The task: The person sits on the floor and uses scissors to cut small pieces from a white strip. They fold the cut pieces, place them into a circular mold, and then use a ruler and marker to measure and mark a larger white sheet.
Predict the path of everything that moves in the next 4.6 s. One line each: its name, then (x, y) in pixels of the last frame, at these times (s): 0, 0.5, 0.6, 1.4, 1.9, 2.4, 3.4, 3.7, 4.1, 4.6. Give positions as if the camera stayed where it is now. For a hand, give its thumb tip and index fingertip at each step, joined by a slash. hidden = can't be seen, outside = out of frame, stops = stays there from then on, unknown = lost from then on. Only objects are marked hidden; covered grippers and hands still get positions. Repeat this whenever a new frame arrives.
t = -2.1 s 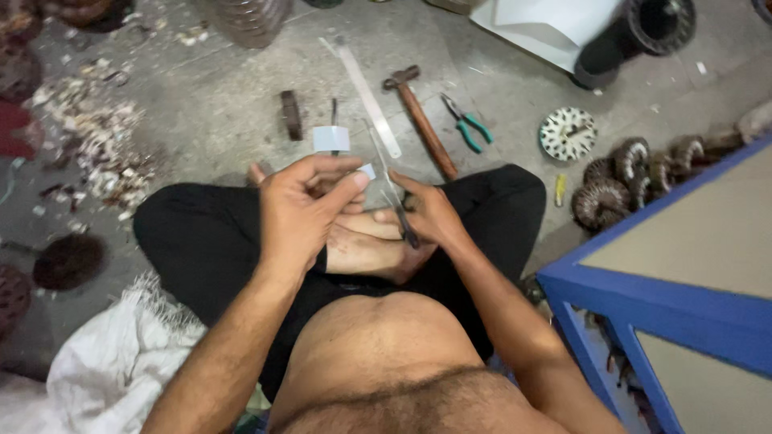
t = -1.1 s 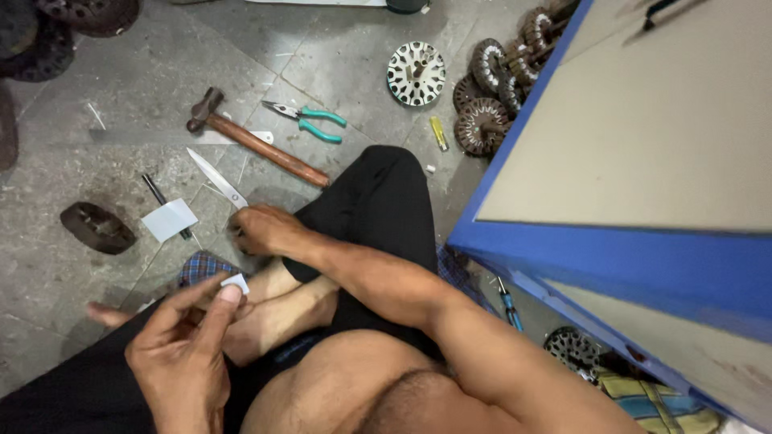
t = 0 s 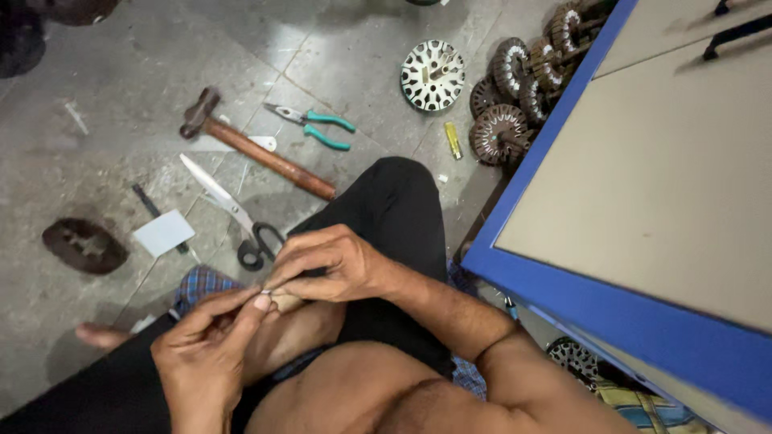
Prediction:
small white paper piece: (265, 293) (248, 383) (246, 398) (245, 430) outside outside outside outside hidden hidden
left hand: (260, 303)/(254, 291) (234, 402)/(231, 390) (231, 419)/(226, 407) outside outside outside outside outside outside outside
right hand: (284, 289)/(274, 280) (267, 370)/(255, 363) (265, 381)/(255, 375) (256, 422)/(257, 405) (253, 433)/(248, 416) outside outside outside outside outside

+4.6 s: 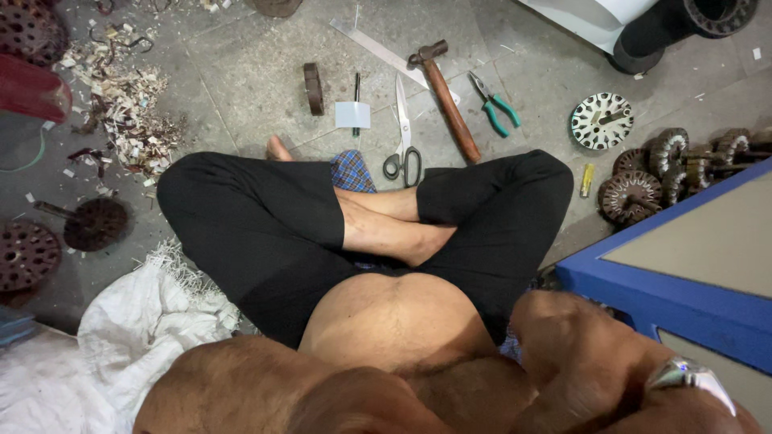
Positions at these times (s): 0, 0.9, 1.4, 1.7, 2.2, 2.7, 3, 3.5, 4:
small white paper piece: hidden hidden (389, 179) (367, 152) (352, 107) (331, 80) stops
left hand: (506, 412)/outside (449, 340)/(446, 333) (377, 182)/(378, 169) (364, 152)/(355, 153) (344, 105)/(339, 105) (314, 74)/(307, 62) (309, 74)/(302, 64) (309, 74)/(303, 62) (318, 73)/(309, 62)
right hand: outside (444, 340)/(455, 319) (402, 183)/(405, 175) (377, 158)/(375, 138) (356, 110)/(352, 96) (336, 79)/(336, 75) stops

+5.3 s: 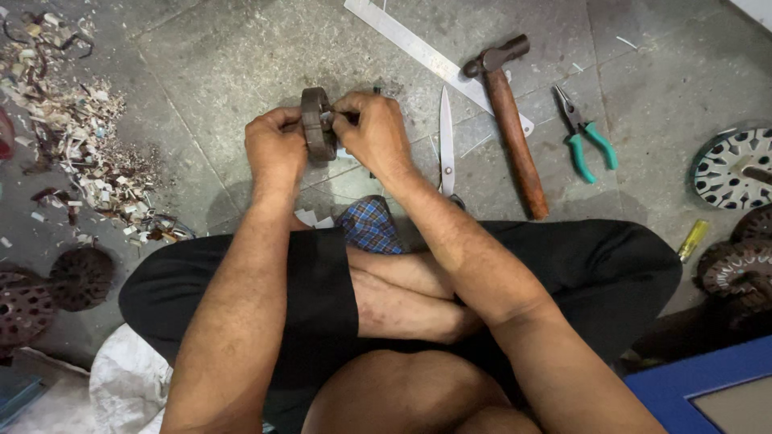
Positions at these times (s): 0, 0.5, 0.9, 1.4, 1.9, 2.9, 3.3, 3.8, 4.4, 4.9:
small white paper piece: (330, 117) (333, 118) (333, 117) (330, 116) (324, 118) (314, 121) (317, 122) hidden hidden hidden
left hand: (305, 122)/(308, 114) (309, 125)/(307, 116) (304, 123)/(309, 114) (307, 120)/(307, 114) (306, 128)/(310, 114) (299, 133)/(305, 115) (303, 136)/(310, 118) stops

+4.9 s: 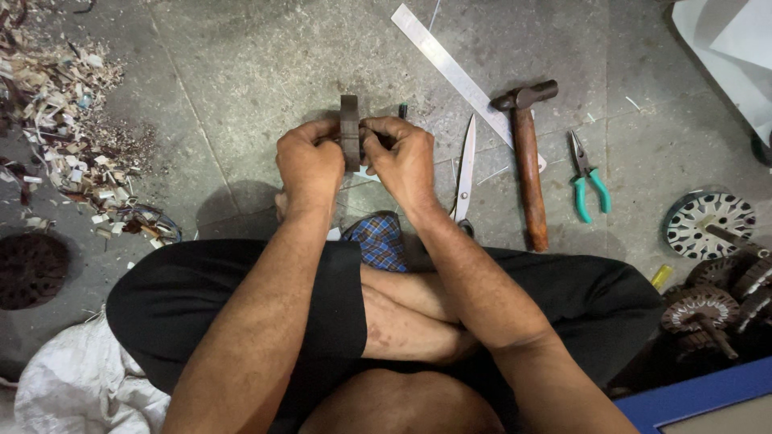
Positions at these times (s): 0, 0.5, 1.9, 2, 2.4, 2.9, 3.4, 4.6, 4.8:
small white paper piece: hidden hidden hidden (361, 132) (422, 228) outside outside outside outside
left hand: (326, 146)/(336, 123) (328, 137)/(335, 120) (325, 139)/(333, 113) (318, 133)/(321, 105) (403, 234)/(408, 213) outside/(429, 430) outside outside outside
right hand: (367, 134)/(363, 124) (365, 133)/(363, 124) (366, 133)/(362, 125) (368, 136)/(365, 127) (430, 248)/(428, 239) outside/(441, 428) outside outside outside

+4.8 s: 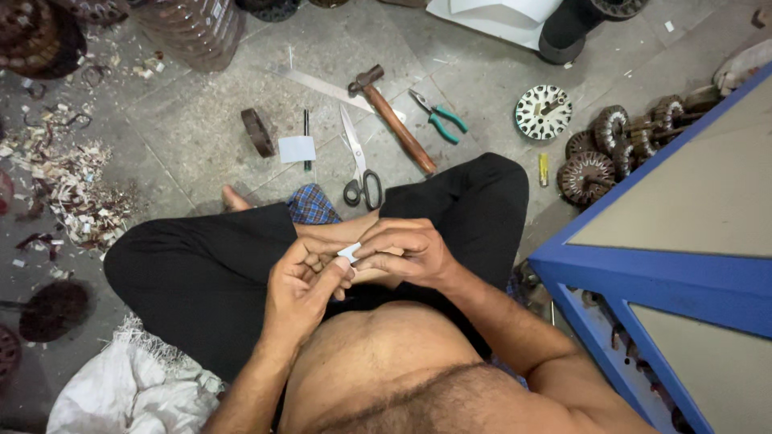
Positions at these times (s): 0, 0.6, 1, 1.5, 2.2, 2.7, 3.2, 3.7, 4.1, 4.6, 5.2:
small white paper piece: (349, 252) (350, 251) (348, 252) (347, 243) (333, 242) (271, 148) (267, 145) (272, 145) (271, 155) (295, 175) (309, 179)
wooden-handled hammer: (394, 123) (394, 123) (394, 123) (394, 123) (394, 123) (391, 114) (411, 96) (419, 104) stops
steel ruler: (345, 95) (345, 95) (345, 95) (345, 95) (345, 95) (345, 95) (345, 95) (338, 92) (348, 154) (375, 195) (379, 202)
left hand: (341, 261)/(341, 253) (347, 271)/(344, 257) (344, 267)/(340, 260) (343, 255)/(332, 236) (327, 239)/(326, 238) (265, 147)/(259, 142) (277, 150)/(269, 139) (270, 146)/(268, 136) (266, 163)/(263, 149) (284, 193)/(285, 172) (299, 194)/(295, 179)
right hand: (368, 264)/(360, 251) (367, 261)/(362, 251) (365, 259)/(363, 249) (361, 252)/(363, 234) (347, 238)/(345, 236) (380, 122)/(377, 113) (365, 97)/(365, 79) (370, 127)/(369, 106) (376, 187)/(374, 159) (404, 224)/(402, 194) (407, 227)/(404, 197)

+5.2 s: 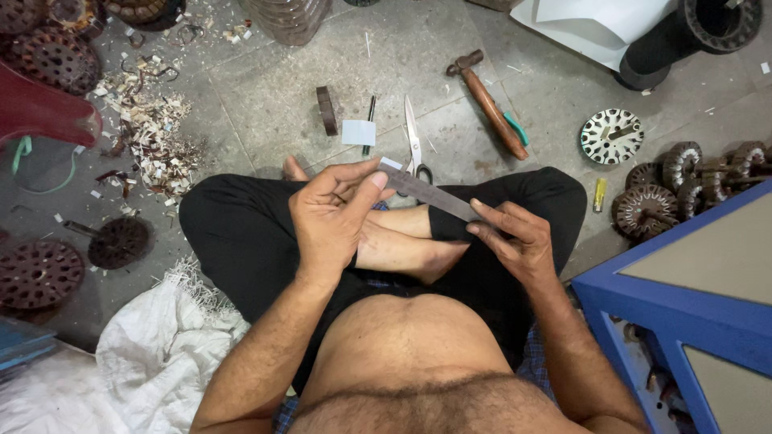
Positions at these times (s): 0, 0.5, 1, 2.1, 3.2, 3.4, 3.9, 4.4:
small white paper piece: (390, 164) (389, 168) (388, 171) (389, 174) (385, 170) (377, 171) (283, 128) (289, 103)
steel ruler: (442, 200) (436, 212) (430, 214) (430, 222) (427, 219) (438, 219) (454, 228) (433, 217)
left hand: (377, 178)/(375, 162) (376, 176)/(374, 163) (378, 178)/(377, 166) (379, 179)/(379, 168) (376, 176)/(375, 166) (375, 175)/(369, 166) (293, 132)/(279, 109) (362, 153)/(364, 157)
right hand: (469, 231)/(475, 199) (452, 235)/(456, 204) (410, 207)/(402, 178) (411, 209)/(403, 179) (407, 205)/(400, 178) (415, 213)/(411, 190) (419, 206)/(407, 177) (385, 161)/(376, 147)

